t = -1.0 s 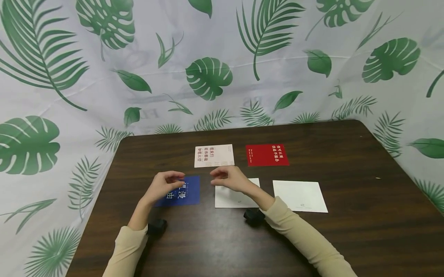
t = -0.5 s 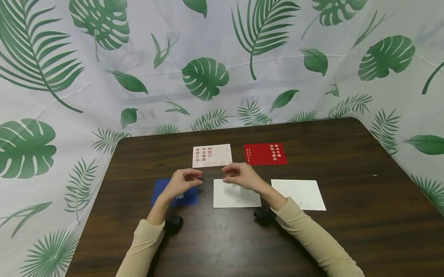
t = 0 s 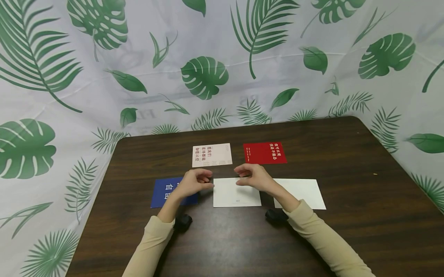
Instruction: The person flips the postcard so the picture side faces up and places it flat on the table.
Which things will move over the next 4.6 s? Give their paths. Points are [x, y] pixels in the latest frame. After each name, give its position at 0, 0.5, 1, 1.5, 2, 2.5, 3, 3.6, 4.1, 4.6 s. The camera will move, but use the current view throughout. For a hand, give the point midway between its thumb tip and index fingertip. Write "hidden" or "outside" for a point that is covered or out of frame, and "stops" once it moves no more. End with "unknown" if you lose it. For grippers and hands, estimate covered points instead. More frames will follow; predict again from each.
blue postcard with white back: [237, 192] [237, 192] [237, 192] [237, 192] [236, 192] [237, 191] [236, 190] [233, 180] stops
right hand: [237, 177] [245, 178] [249, 180] [251, 182] [252, 183] [253, 183] [259, 185] [257, 179] [254, 176] [252, 181]

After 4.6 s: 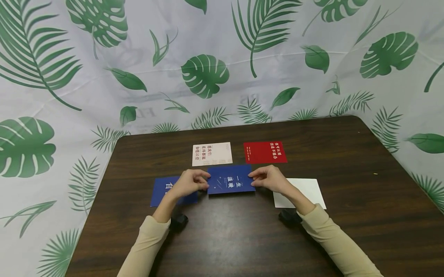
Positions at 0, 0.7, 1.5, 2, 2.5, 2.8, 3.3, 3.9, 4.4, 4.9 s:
left hand: [211, 182] [213, 183] [215, 185] [216, 184] [217, 184] [225, 182] [246, 182] [274, 183] [282, 185] [281, 186]
right hand: [253, 181] [252, 182] [251, 182] [251, 182] [254, 181] [261, 177] [273, 177] [294, 178] [305, 180] [310, 184]

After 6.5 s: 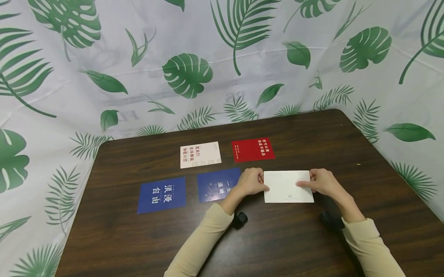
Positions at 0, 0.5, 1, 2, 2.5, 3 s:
red postcard with white back: [288, 186] [285, 178] [284, 172] [281, 175] stops
left hand: [268, 186] [265, 179] [262, 173] stops
right hand: [306, 184] [308, 177] [307, 168] [300, 169] [296, 171] [293, 172]

